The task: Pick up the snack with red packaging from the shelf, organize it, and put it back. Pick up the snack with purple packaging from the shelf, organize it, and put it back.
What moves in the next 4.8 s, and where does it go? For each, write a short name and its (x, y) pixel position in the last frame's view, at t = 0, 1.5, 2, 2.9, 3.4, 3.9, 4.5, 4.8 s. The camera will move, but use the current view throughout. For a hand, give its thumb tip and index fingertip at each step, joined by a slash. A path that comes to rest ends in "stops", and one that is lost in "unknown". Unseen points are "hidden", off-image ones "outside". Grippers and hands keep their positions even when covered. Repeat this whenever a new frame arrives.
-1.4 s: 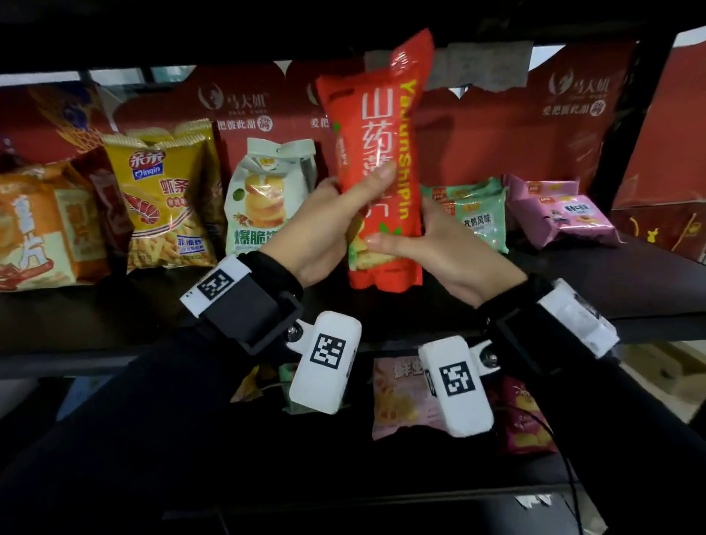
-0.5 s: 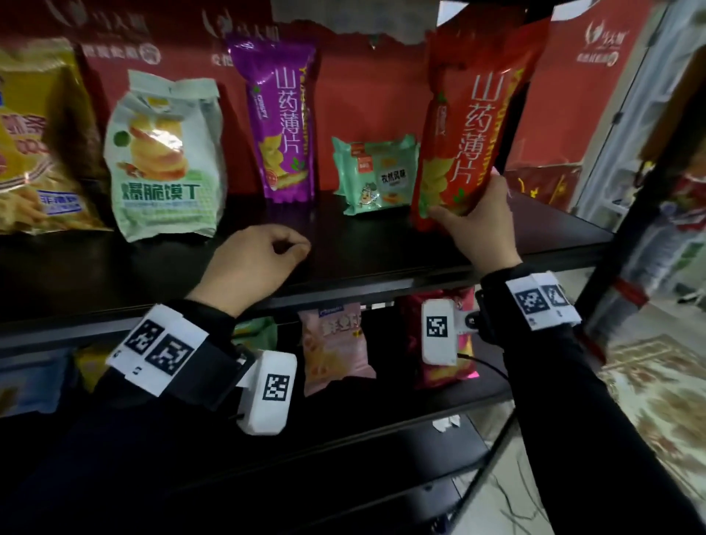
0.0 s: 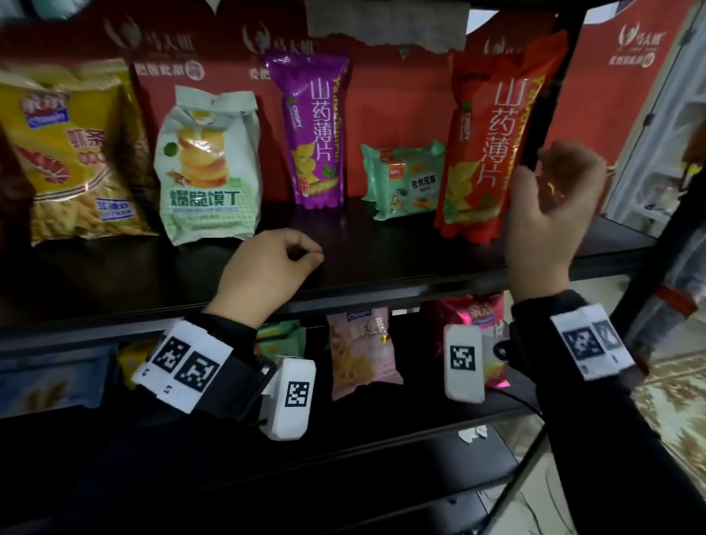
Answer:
purple yam chip bag: (312, 130) (315, 143) (323, 143) (314, 144) (309, 134) (297, 115) (358, 138) (348, 126)
left hand: (320, 251)/(322, 252) (336, 221)/(333, 209) (332, 221)/(326, 199) (310, 98)/(311, 87) (280, 60)/(289, 64) (297, 71)/(311, 95) (356, 192)/(344, 93) (361, 175)/(340, 91)
right hand: (519, 169)/(546, 148) (325, 207)/(322, 186) (318, 189)/(313, 169) (312, 156)/(319, 121) (302, 120)/(308, 93) (320, 164)/(341, 132) (401, 74)/(326, 129) (355, 109)/(344, 114)

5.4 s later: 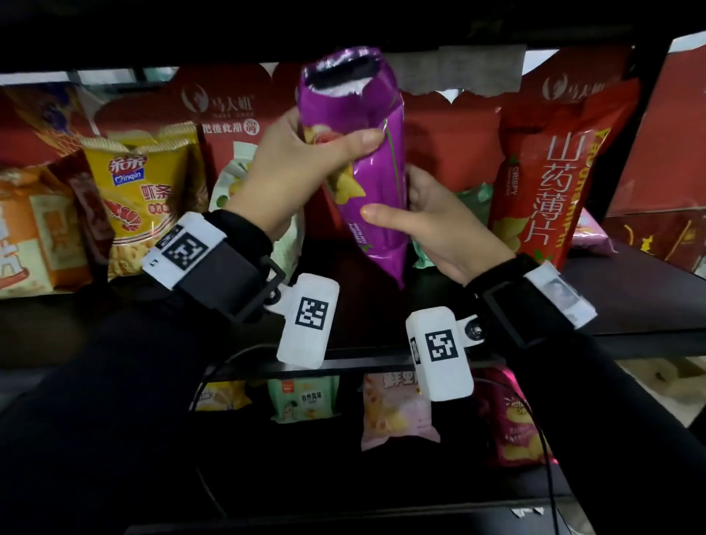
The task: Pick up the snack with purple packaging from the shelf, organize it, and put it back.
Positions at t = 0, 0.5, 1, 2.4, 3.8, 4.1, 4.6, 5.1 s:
red yam chip bag: (552, 179) (552, 179) (552, 179) (552, 179) (487, 167) (361, 132) (363, 182) (358, 183)
purple yam chip bag: (360, 160) (372, 158) (370, 189) (361, 174) (335, 118) stops
left hand: (381, 146)/(365, 122) (381, 159)/(381, 167) (354, 152)/(385, 184) (374, 197)/(341, 191) (500, 224)/(459, 187) (388, 173)/(354, 154) (389, 215)/(342, 211) (379, 217)/(339, 194)
right hand: (362, 217)/(370, 173) (373, 222)/(359, 201) (358, 235)/(396, 161) (457, 302)/(448, 300) (502, 318)/(488, 322) (461, 307)/(457, 312) (471, 310)/(466, 323) (471, 310)/(466, 326)

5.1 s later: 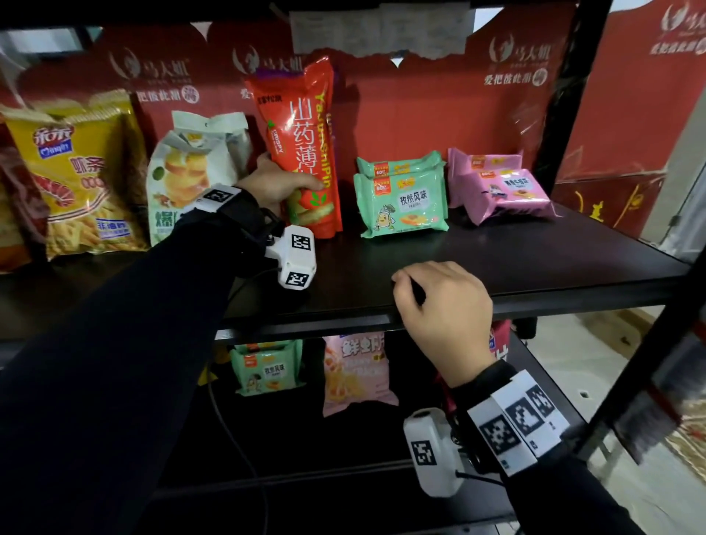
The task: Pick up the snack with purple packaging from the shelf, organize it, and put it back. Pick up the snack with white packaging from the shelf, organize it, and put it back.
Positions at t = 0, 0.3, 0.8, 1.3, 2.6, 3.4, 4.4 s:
red yam chip bag: (300, 151) (304, 150) (305, 151) (304, 152) (197, 155) stops
white and green snack bag: (196, 176) (196, 176) (196, 176) (196, 176) (179, 188) (143, 196) (160, 193)
left hand: (325, 187)/(288, 165) (334, 179)/(283, 154) (331, 183)/(273, 148) (327, 191)/(277, 163) (178, 237)/(176, 231) (124, 241)/(163, 215) (133, 189)/(136, 168)
right hand: (403, 273)/(402, 289) (405, 274)/(402, 291) (406, 274)/(401, 290) (405, 274)/(401, 292) (179, 242)/(207, 242) (134, 238)/(153, 214) (139, 186)/(172, 167)

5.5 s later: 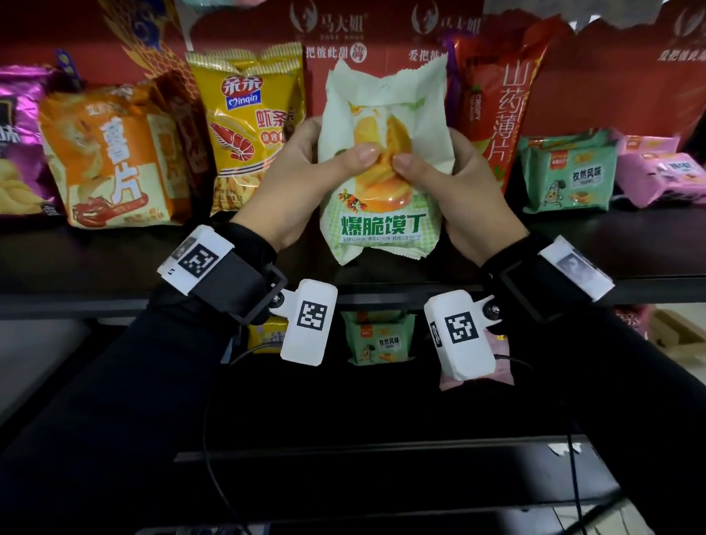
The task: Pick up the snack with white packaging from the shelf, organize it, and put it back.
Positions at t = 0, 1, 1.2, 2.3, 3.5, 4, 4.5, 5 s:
white and green snack bag: (384, 161) (382, 181) (381, 181) (394, 169) (382, 138) (388, 138) (502, 170) (606, 214)
left hand: (370, 153)/(355, 128) (377, 188)/(372, 156) (380, 181)/(372, 151) (319, 100)/(392, 146) (300, 113)/(335, 145) (359, 126)/(328, 124) (395, 192)/(384, 187) (382, 237)/(390, 246)
right hand: (394, 162)/(405, 136) (412, 155)/(392, 153) (397, 181)/(395, 159) (398, 201)/(429, 176) (415, 175)/(446, 127) (427, 169)/(443, 142) (523, 174)/(545, 134) (537, 231)/(539, 204)

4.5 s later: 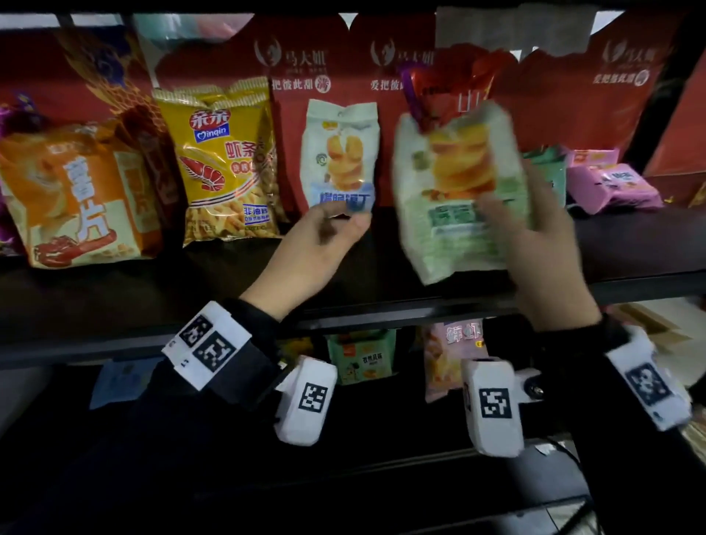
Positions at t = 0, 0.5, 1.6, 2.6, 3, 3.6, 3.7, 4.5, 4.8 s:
white and green snack bag: (460, 193) (557, 227) (590, 233) stops
white and blue snack bag: (340, 158) (340, 158) (346, 161) (363, 186) (361, 180) (355, 186) (362, 184) (350, 181) (378, 183)
left hand: (365, 216)/(355, 211) (356, 258)/(364, 267) (364, 173)/(328, 188) (362, 254)/(358, 200) (359, 204)/(356, 181) (346, 180)/(342, 155) (345, 169)/(339, 142) (332, 164)/(352, 200) (361, 233)/(321, 143)
right hand: (481, 194)/(498, 157) (500, 244)/(499, 218) (408, 255)/(403, 262) (370, 216)/(359, 198) (368, 212)/(366, 181) (367, 174)/(367, 142) (377, 165)/(371, 145) (363, 182)/(361, 177) (423, 146)/(376, 170)

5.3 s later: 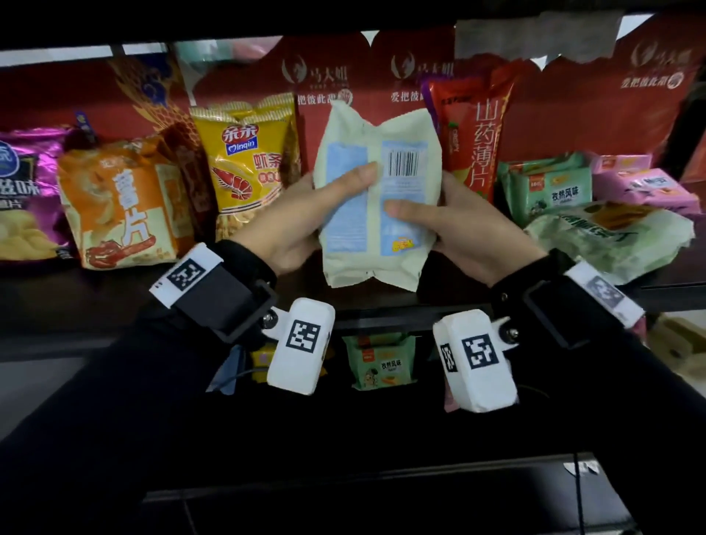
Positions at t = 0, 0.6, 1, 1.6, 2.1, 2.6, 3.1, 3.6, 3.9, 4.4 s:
white and blue snack bag: (378, 196) (385, 193) (373, 217) (379, 157) (379, 189) (401, 193) (397, 235) (374, 224) (392, 221) (384, 211)
left hand: (375, 173)/(381, 169) (383, 172)/(395, 177) (363, 202)/(377, 202) (355, 179)/(327, 157) (389, 226)/(350, 181) (380, 249)/(366, 151) (348, 283)/(364, 251) (306, 161)/(308, 194) (342, 145)/(350, 187) (294, 178)/(302, 184)
right hand: (386, 209)/(390, 175) (404, 173)/(390, 174) (392, 204)/(390, 194) (479, 136)/(406, 173) (392, 219)/(387, 189) (425, 162)/(458, 143) (454, 199)/(458, 181) (437, 209)/(428, 201) (415, 210)/(401, 204) (441, 188)/(432, 174)

